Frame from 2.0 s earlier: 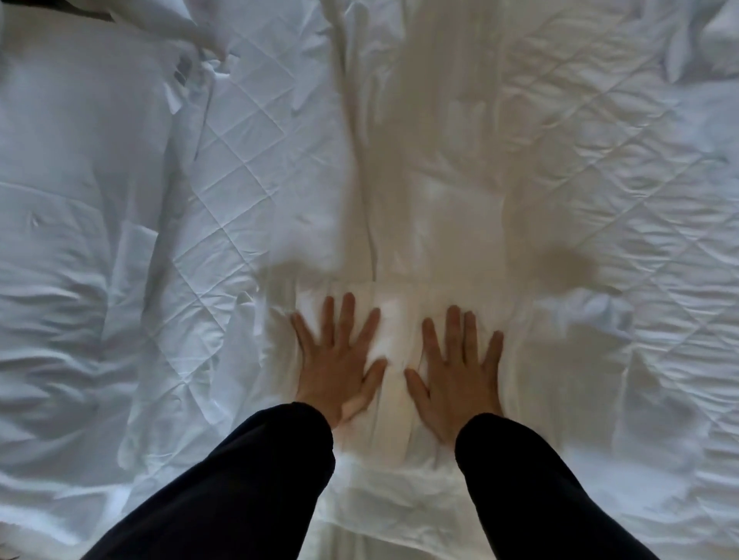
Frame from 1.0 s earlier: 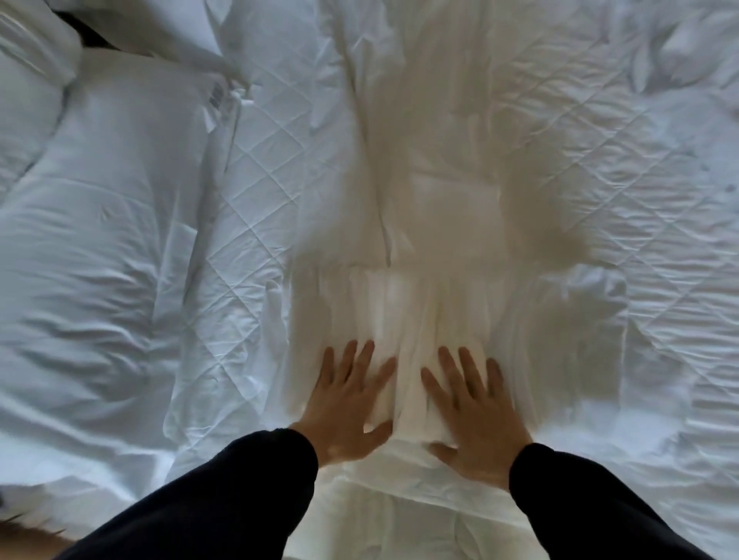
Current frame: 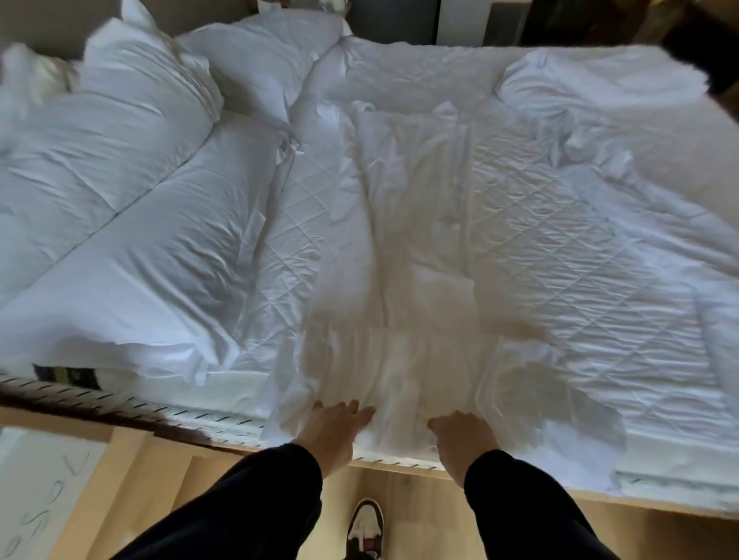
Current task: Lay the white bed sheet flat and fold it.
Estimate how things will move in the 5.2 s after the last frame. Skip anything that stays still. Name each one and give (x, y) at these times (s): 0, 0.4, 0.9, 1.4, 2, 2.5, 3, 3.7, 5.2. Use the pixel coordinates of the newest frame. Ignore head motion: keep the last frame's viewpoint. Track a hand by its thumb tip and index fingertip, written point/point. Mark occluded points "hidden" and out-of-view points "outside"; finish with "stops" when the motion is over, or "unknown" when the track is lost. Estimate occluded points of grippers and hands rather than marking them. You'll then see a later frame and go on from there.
folded white bed sheet: (410, 312) (407, 276) (397, 225) (399, 226) (408, 240) (411, 238) (385, 220) (363, 199) (400, 234)
left hand: (340, 429)/(373, 398) (352, 352)/(362, 346) (364, 267)/(369, 244) (376, 254)/(373, 232) (377, 265)/(370, 243) (376, 245)/(367, 243) (369, 183)/(358, 164) (303, 159)/(297, 173) (372, 252)/(366, 237)
right hand: (446, 429)/(431, 418) (442, 355)/(440, 350) (407, 268)/(414, 253) (395, 256)/(408, 240) (394, 279)/(410, 267) (392, 267)/(403, 255) (392, 210)/(398, 214) (367, 177)/(373, 166) (381, 285)/(392, 281)

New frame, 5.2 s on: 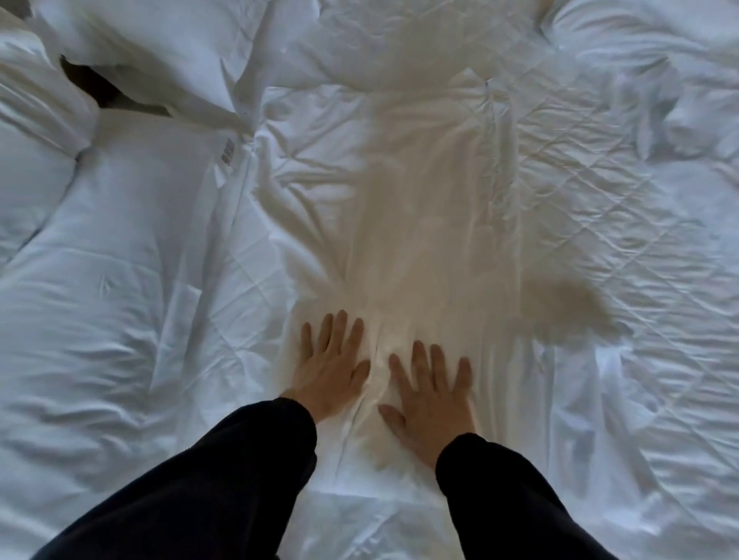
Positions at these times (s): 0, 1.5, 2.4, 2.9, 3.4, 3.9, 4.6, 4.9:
folded white bed sheet: (410, 312) (399, 386) (385, 364) (393, 292) (403, 285) (410, 295) (421, 299) (419, 362)
left hand: (365, 360)/(357, 316) (321, 551)/(341, 478) (281, 392)/(281, 364) (347, 368)/(341, 316) (363, 365)/(349, 319) (362, 367)/(346, 318) (343, 401)/(364, 352) (338, 474)/(362, 419)
right hand: (383, 411)/(400, 381) (415, 532)/(396, 506) (409, 399)/(401, 365) (387, 381)/(393, 331) (393, 351)/(412, 307) (395, 385)/(409, 338) (432, 393)/(413, 374) (430, 468)/(415, 454)

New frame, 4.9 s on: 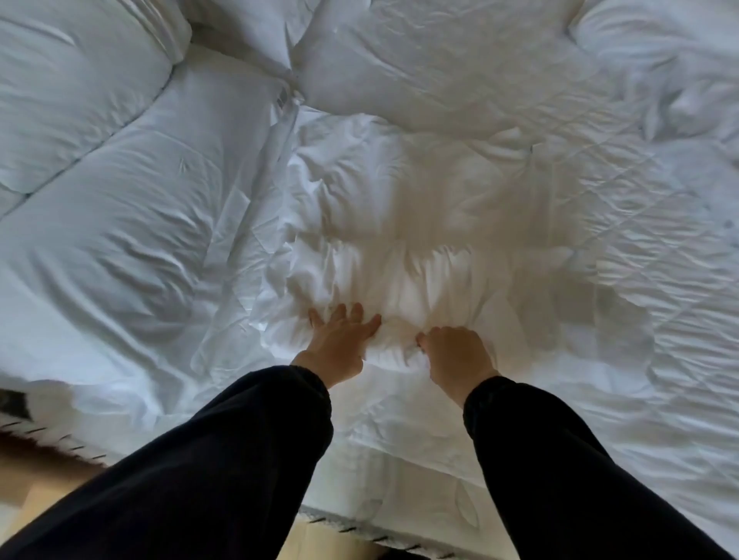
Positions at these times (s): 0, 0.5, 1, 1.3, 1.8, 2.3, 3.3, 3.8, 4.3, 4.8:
folded white bed sheet: (433, 260) (427, 311) (454, 228) (433, 210) (425, 217) (429, 223) (431, 227) (424, 242) (436, 206) (438, 203)
left hand: (353, 348)/(378, 309) (331, 379)/(358, 371) (361, 206)/(357, 201) (377, 201)/(369, 172) (394, 203)/(383, 174) (397, 214)/(384, 184) (355, 265)/(385, 241) (346, 238)/(360, 235) (354, 161)/(345, 137) (378, 197)/(373, 176)
right hand: (433, 346)/(421, 340) (423, 387)/(415, 378) (466, 233)/(459, 199) (435, 217)/(446, 195) (419, 217)/(430, 195) (414, 224)/(426, 205) (437, 251)/(432, 254) (446, 238)/(445, 246) (417, 203)/(431, 169) (422, 194)/(435, 172)

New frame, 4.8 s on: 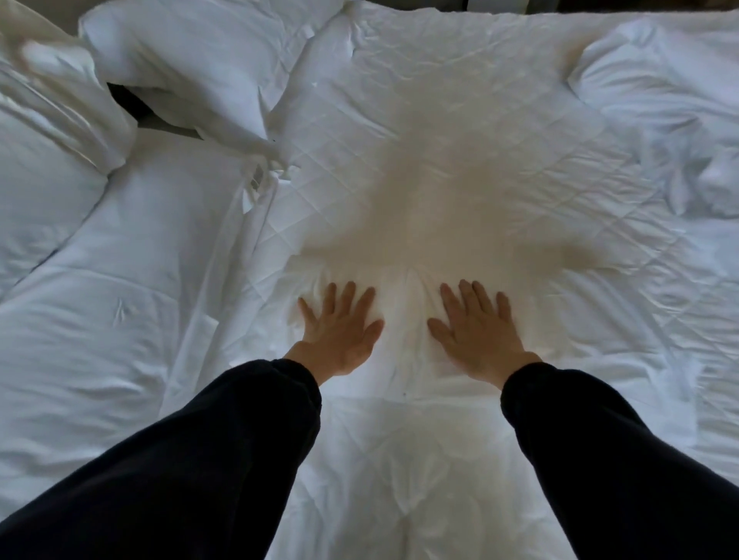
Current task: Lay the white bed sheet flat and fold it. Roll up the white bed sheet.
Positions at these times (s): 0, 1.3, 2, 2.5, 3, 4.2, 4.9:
folded white bed sheet: (456, 335) (451, 333) (382, 305) stops
long crumpled white bed sheet: (687, 162) (687, 162) (687, 162) (687, 162) (687, 162) (687, 162) outside
left hand: (378, 318)/(369, 285) (416, 325)/(405, 290) outside unknown
right hand: (433, 315)/(445, 280) (446, 351)/(455, 311) unknown

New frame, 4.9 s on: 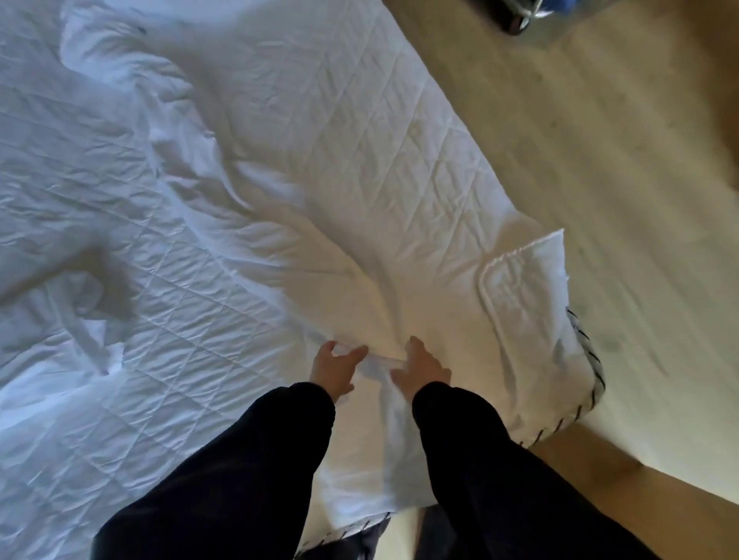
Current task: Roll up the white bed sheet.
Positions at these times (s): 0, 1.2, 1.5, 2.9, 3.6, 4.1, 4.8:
long crumpled white bed sheet: (271, 242) (266, 240) (272, 252) (269, 308) (275, 302) (241, 247) (208, 186)
left hand: (366, 346)/(336, 342) (324, 303)/(318, 296) (241, 363)/(239, 364) (193, 520)/(184, 509) (190, 439)/(151, 432) (223, 304)/(198, 287) (216, 225)/(217, 230)
right hand: (395, 365)/(408, 342) (405, 380)/(412, 384) (319, 461)/(319, 440) outside (269, 411)/(251, 388) (272, 310)/(270, 289) (228, 224)/(229, 195)

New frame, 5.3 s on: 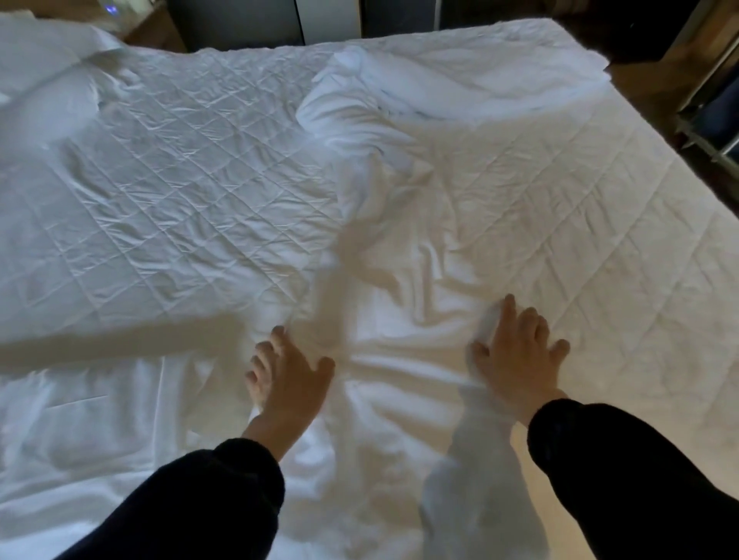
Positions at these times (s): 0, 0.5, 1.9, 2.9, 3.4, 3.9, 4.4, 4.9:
long crumpled white bed sheet: (398, 294) (445, 303) (462, 279) (454, 309) (461, 300) stops
left hand: (327, 359)/(281, 331) (418, 359)/(401, 309) (419, 255)/(402, 285) (409, 357)/(387, 322) unknown
right hand: (479, 351)/(512, 309) (599, 352)/(600, 314) (415, 306)/(434, 270) (510, 432)/(509, 386) unknown

